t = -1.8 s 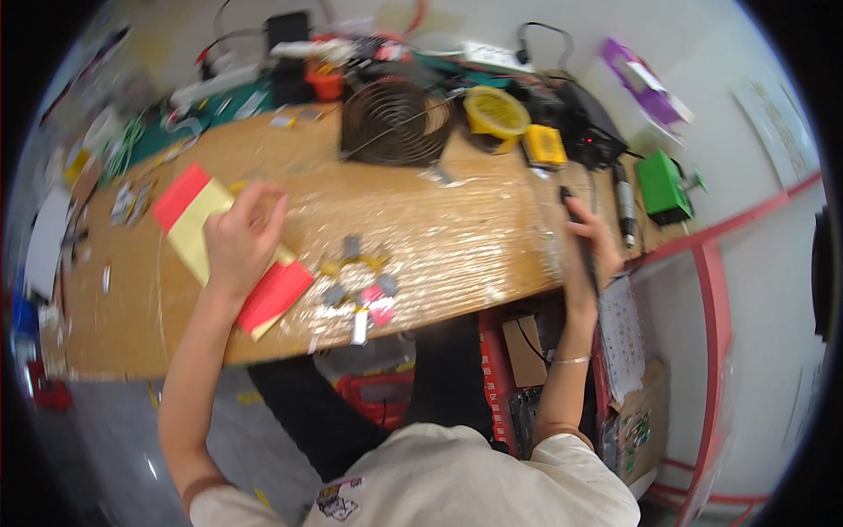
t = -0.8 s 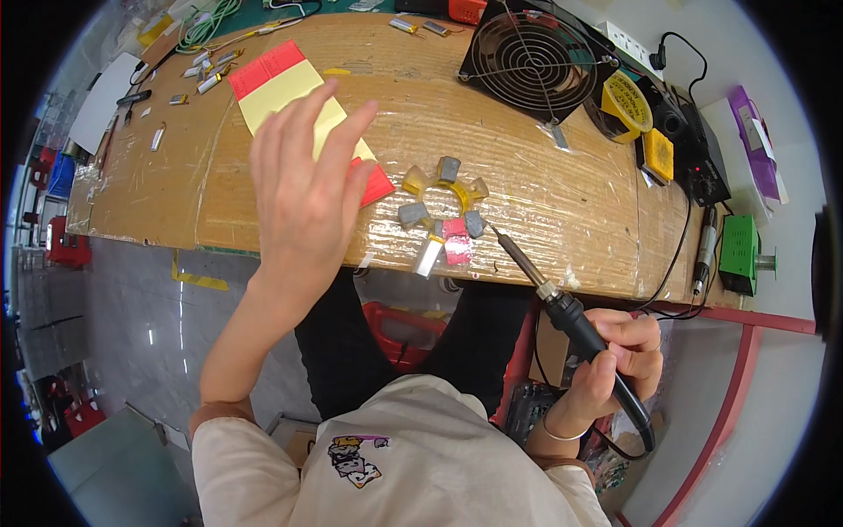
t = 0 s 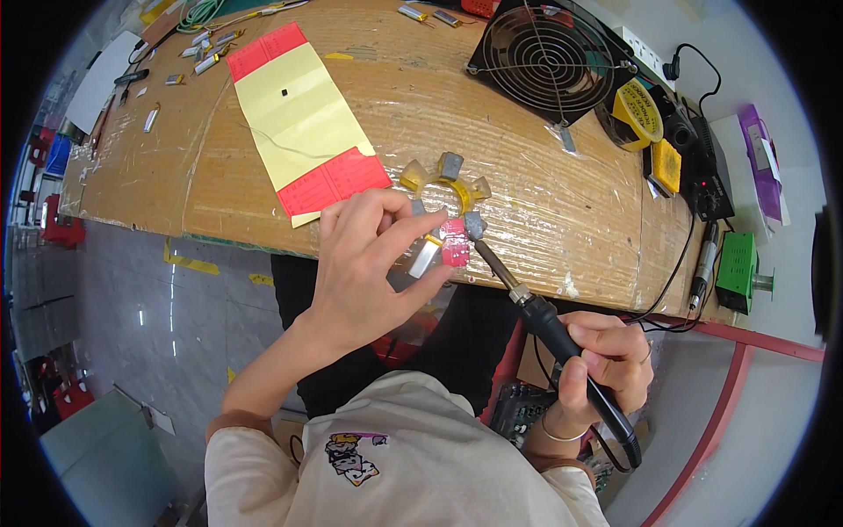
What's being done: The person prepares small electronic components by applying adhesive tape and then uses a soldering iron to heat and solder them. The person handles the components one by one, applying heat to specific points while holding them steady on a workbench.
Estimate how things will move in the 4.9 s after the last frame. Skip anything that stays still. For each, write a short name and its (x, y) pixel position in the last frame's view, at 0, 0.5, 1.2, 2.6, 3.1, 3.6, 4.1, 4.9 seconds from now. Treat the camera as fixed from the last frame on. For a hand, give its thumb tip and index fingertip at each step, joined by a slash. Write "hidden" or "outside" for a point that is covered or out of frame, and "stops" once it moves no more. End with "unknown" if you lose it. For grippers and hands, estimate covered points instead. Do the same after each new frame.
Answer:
left hand: (436, 272)/(442, 219) (438, 271)/(443, 220) (439, 270)/(440, 219) (439, 269)/(437, 219) (438, 271)/(438, 216) (439, 267)/(436, 219) (439, 250)/(427, 236) (434, 241)/(433, 233)
right hand: (553, 354)/(587, 363) (544, 354)/(580, 366) (532, 352)/(569, 368) (534, 348)/(569, 363) (532, 346)/(568, 361) (541, 354)/(576, 366) (531, 350)/(567, 365) (529, 351)/(566, 366)

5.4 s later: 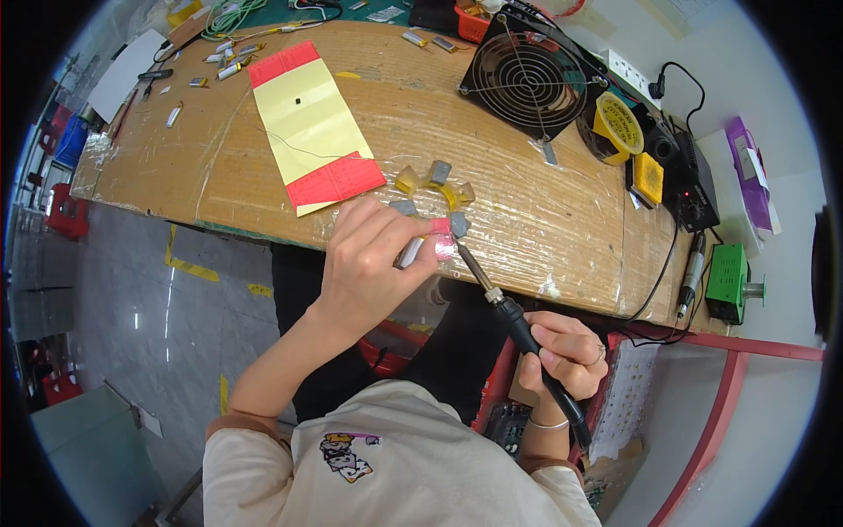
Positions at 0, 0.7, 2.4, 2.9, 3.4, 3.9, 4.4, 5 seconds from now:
black soldering iron: (514, 319) (677, 273) (674, 292) (522, 238) (515, 236) (523, 237) (554, 257) (612, 272)
small silver battery: (410, 252) (411, 250) (408, 244) (412, 251) (412, 246) (275, 157) (319, 100) (386, 36)
thin solder wire: (307, 153) (307, 153) (307, 153) (307, 153) (307, 153) (307, 153) (307, 153) (399, 177)
left hand: (424, 238)/(424, 229) (416, 240)/(418, 229) (419, 240)/(415, 226) (422, 241)/(415, 233) (429, 241)/(415, 236) (296, 148)/(289, 138) (392, 26)/(382, 27) (382, 185)/(385, 171)
right hand: (515, 345)/(551, 359) (678, 287)/(680, 296) (684, 334)/(681, 308) (557, 279)/(547, 287) (547, 276)/(540, 285) (559, 280)/(551, 284) (584, 302)/(573, 305) (628, 322)/(618, 320)

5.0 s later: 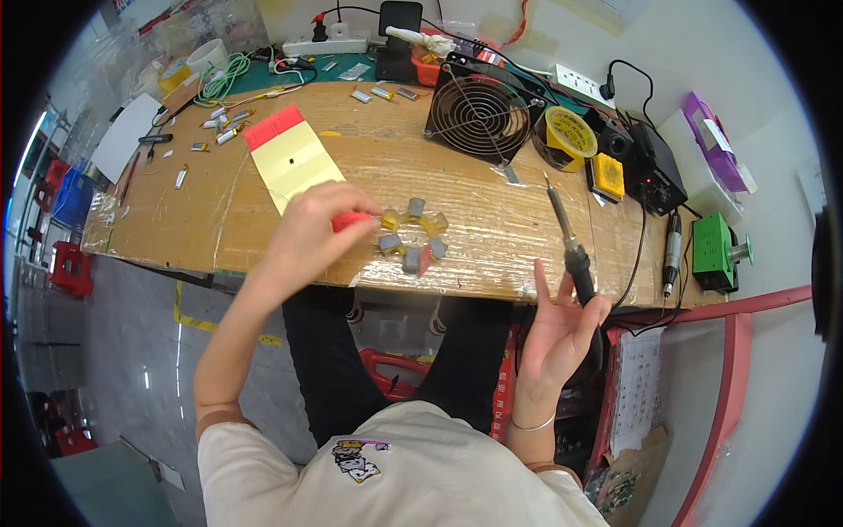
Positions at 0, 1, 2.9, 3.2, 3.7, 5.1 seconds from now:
black soldering iron: (578, 265) (502, 283) (495, 287) (494, 287) hidden (656, 202)
thin solder wire: (382, 216) (385, 198) (392, 199) (392, 199) (392, 199) hidden
left hand: (370, 225)/(371, 213) (383, 207)/(376, 199) (388, 206)/(379, 203) (388, 206)/(379, 202) (388, 206)/(379, 202) (81, 136)/(85, 131)
right hand: (601, 304)/(593, 306) (514, 323)/(545, 330) (503, 323)/(537, 331) (505, 324)/(537, 333) unknown

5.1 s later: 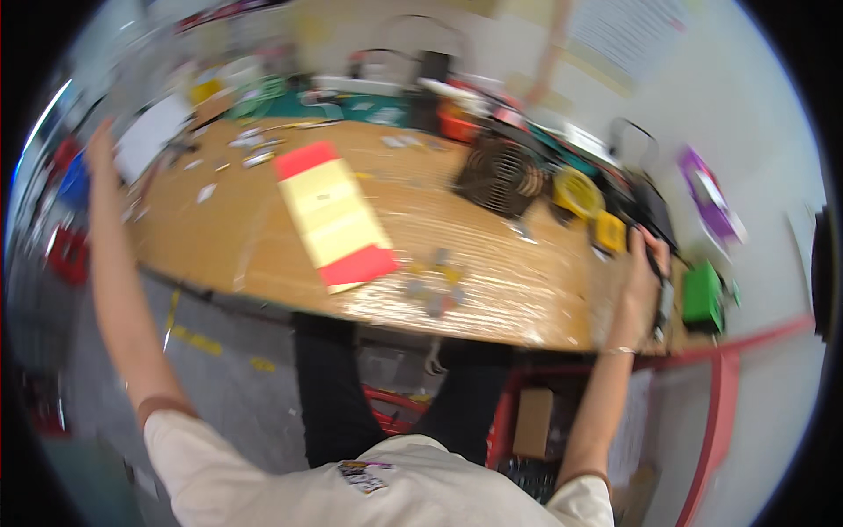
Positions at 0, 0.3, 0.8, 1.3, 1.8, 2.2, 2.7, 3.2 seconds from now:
black soldering iron: (651, 257) (639, 218) (634, 228) (640, 223) stops
small red circuit board: (445, 304) (445, 304) (445, 304) (445, 304) (298, 268) (210, 243) (100, 264) (38, 344)
left hand: (107, 121)/(111, 118) (77, 142)/(78, 146) (71, 128)/(68, 131) (226, 121)/(215, 103) (450, 315)/(441, 312) (208, 252)/(201, 250) (103, 283)/(99, 279) (38, 356)/(42, 360)
right hand: (638, 234)/(640, 235) (631, 207)/(635, 210) (623, 222)/(637, 223) (495, 317)/(521, 274) (485, 313)/(510, 278) (529, 287)/(544, 261) (267, 27)/outside outside

